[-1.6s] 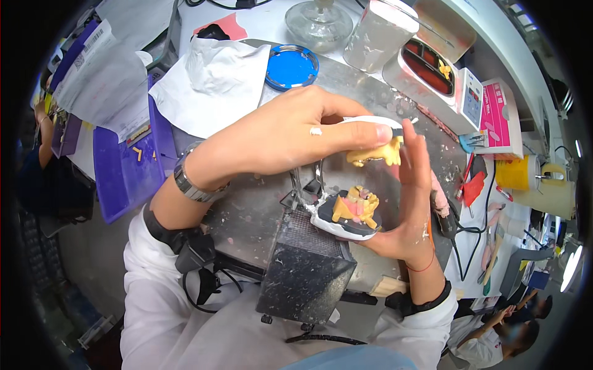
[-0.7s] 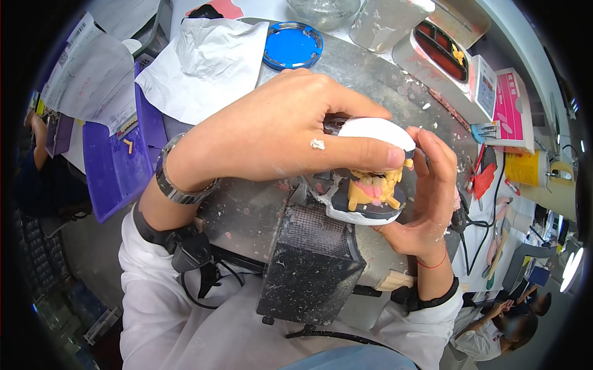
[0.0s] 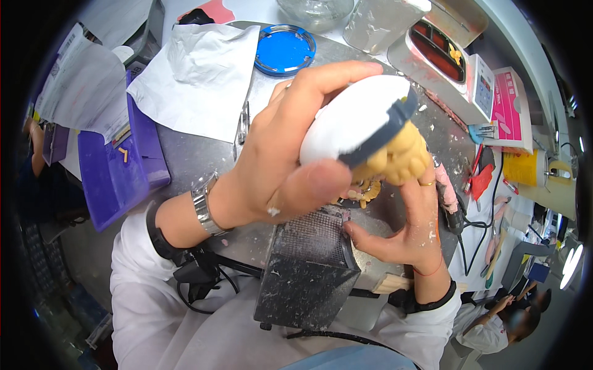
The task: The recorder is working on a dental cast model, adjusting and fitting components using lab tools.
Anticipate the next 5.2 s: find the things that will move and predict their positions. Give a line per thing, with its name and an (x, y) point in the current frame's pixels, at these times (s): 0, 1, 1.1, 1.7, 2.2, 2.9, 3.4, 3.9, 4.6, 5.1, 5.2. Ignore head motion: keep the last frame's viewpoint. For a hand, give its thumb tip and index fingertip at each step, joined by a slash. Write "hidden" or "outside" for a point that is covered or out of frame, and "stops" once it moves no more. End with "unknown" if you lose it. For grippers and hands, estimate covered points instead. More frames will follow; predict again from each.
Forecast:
dental articulator with yellow casts: (363, 153) (370, 156) (369, 157) (341, 136) stops
small artificial tooth: hidden hidden hidden hidden hidden hidden (465, 66) (417, 156) (365, 217) (368, 243) (369, 244)
left hand: (337, 160)/(345, 63) (211, 138)/(312, 94) (210, 138)/(311, 93) (230, 72)/(290, 13) (228, 74)/(281, 33) (222, 83)/(270, 34) (316, 230)/(305, 215) (355, 220)/(370, 190) (351, 220)/(353, 214) (352, 241)/(357, 238) (352, 241)/(359, 236)
right hand: (356, 220)/(372, 172) (355, 214)/(359, 190) (355, 214)/(360, 190) (401, 144)/(400, 131) (396, 108)/(401, 105) (456, 62)/(457, 64) (467, 78)/(471, 78) (422, 170)/(434, 163) (359, 229)/(377, 216) (370, 235)/(379, 249) (368, 234)/(377, 254)

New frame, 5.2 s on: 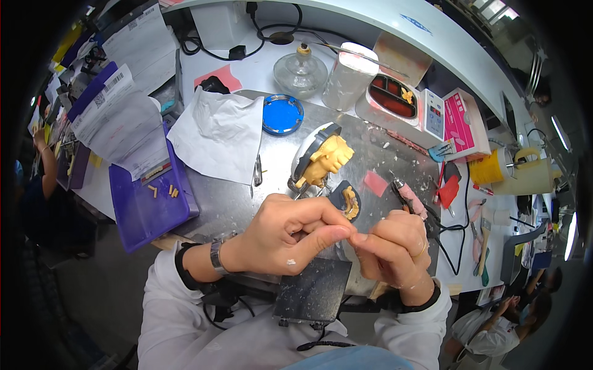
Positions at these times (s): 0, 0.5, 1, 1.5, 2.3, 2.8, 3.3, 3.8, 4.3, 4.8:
small artificial tooth: (351, 236) (345, 223) (337, 217) (346, 225) (351, 211) (347, 223) (330, 215) (331, 215) (329, 215) (334, 213)
left hand: (339, 234)/(343, 231) (327, 236)/(339, 227) (331, 244)/(339, 227) (335, 237)/(334, 220) (337, 223)/(347, 211) (340, 231)/(338, 232) (287, 185)/(292, 162) (319, 183)/(297, 113) (326, 169)/(313, 127) (332, 171)/(313, 120)
right hand: (352, 235)/(356, 238) (368, 246)/(372, 235) (358, 227)/(349, 214) (351, 236)/(349, 224) (354, 225)/(353, 213) (350, 240)/(355, 221) (340, 224)/(342, 214) stops

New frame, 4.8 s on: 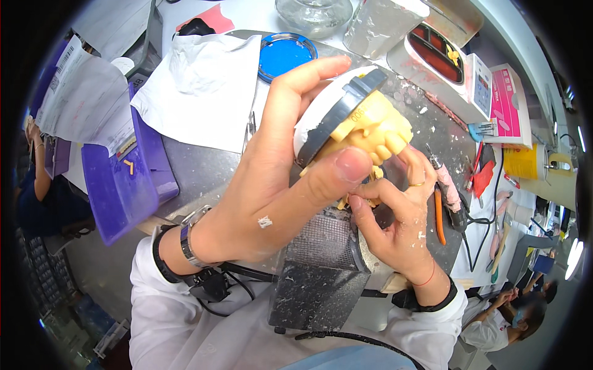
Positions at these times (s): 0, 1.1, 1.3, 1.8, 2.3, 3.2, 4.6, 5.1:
dental articulator with yellow casts: (357, 134) (350, 158) stops
small artificial tooth: (352, 193) hidden hidden hidden hidden hidden (348, 289) (345, 306)
metal wax spatula: hidden (438, 7) (498, 120) (415, 178) (415, 182) outside outside outside
left hand: (369, 160)/(333, 64) (295, 138)/(300, 46) (209, 98)/(266, 67) (149, 98)/(219, 127) (144, 99)/(225, 112) (235, 202)/(231, 194) (305, 298)/(329, 304) (325, 308)/(333, 309)
right hand: (360, 204)/(359, 198) (488, 41)/(473, 35) (527, 128)/(512, 116) (483, 149)/(458, 152) (488, 153)/(461, 156) (452, 17)/(437, 14) (368, 303)/(370, 285) (352, 311)/(355, 304)

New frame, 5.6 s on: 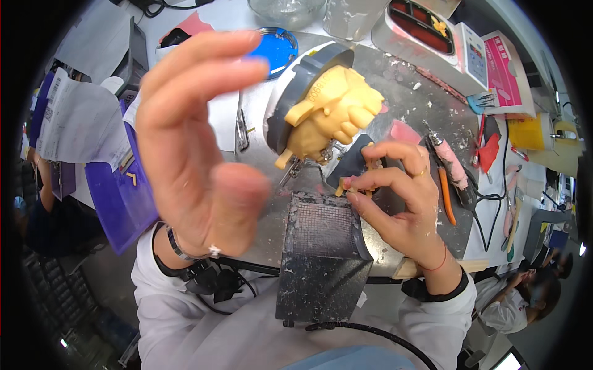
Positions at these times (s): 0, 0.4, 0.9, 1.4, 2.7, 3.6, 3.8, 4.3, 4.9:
dental articulator with yellow casts: (326, 125) (325, 115) (315, 111) (324, 119) (346, 122) (361, 167) (366, 174) stops
left hand: (252, 222)/(233, 61) (327, 163)/(286, 51) (288, 165)/(283, 74) (169, 136)/(260, 56) (192, 135)/(300, 73) (384, 153)/(377, 115) (372, 180)/(381, 134) (371, 181)/(378, 138) (367, 180)/(375, 131)
right hand: (360, 197)/(363, 185) (355, 195)/(357, 182) (361, 197)/(358, 179) (361, 201)/(362, 187) (359, 203)/(365, 183) (356, 210)/(411, 108) (361, 210)/(397, 123) (359, 214)/(395, 124) (360, 213)/(401, 122)

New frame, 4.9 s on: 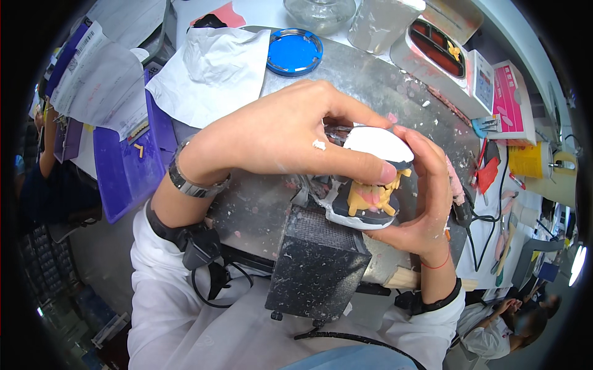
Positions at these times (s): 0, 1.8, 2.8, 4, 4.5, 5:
dental articulator with yellow casts: (371, 179) (352, 110) (358, 120) stops
small artificial tooth: hidden (355, 172) hidden (300, 335) (304, 333) (308, 342)
rotary handpiece with pink grip: (456, 185) (456, 185) (456, 185) (331, 356) (330, 361) (337, 331)
left hand: (374, 178)/(384, 137) (327, 94)/(347, 55) (307, 347)/(323, 335) (295, 337)/(303, 329) (298, 337)/(305, 331) (296, 335)/(303, 338)
right hand: (361, 214)/(410, 130) (369, 182)/(368, 170) (316, 338)/(319, 345) (310, 336)/(301, 337) (307, 334)/(305, 342) (289, 339)/(329, 326)

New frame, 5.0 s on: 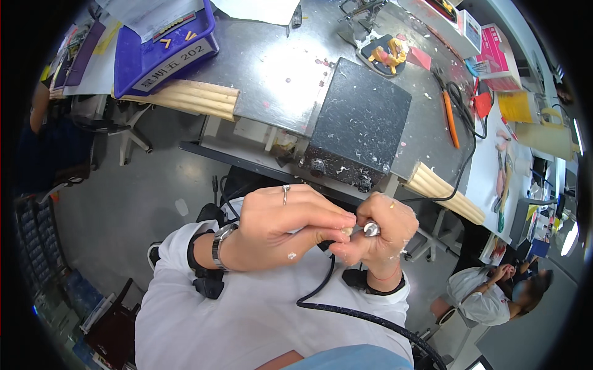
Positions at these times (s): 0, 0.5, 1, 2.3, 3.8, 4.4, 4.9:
small artificial tooth: (347, 231) (360, 243) (363, 245) (342, 247) (360, 251) stops
rotary handpiece with pink grip: (372, 228) (372, 237) (375, 238) (386, 266) (370, 247) stops
left hand: (329, 228)/(343, 221) (330, 234)/(356, 231) (334, 237)/(355, 233) (336, 263)/(341, 245) (342, 250)/(356, 242) (346, 253)/(355, 244) (349, 253)/(357, 242)
right hand: (317, 242)/(363, 223) (326, 242)/(361, 227) (329, 243)/(362, 228) (340, 252)/(345, 244) (339, 248)/(363, 233) (341, 245)/(359, 233) (331, 249)/(361, 234)

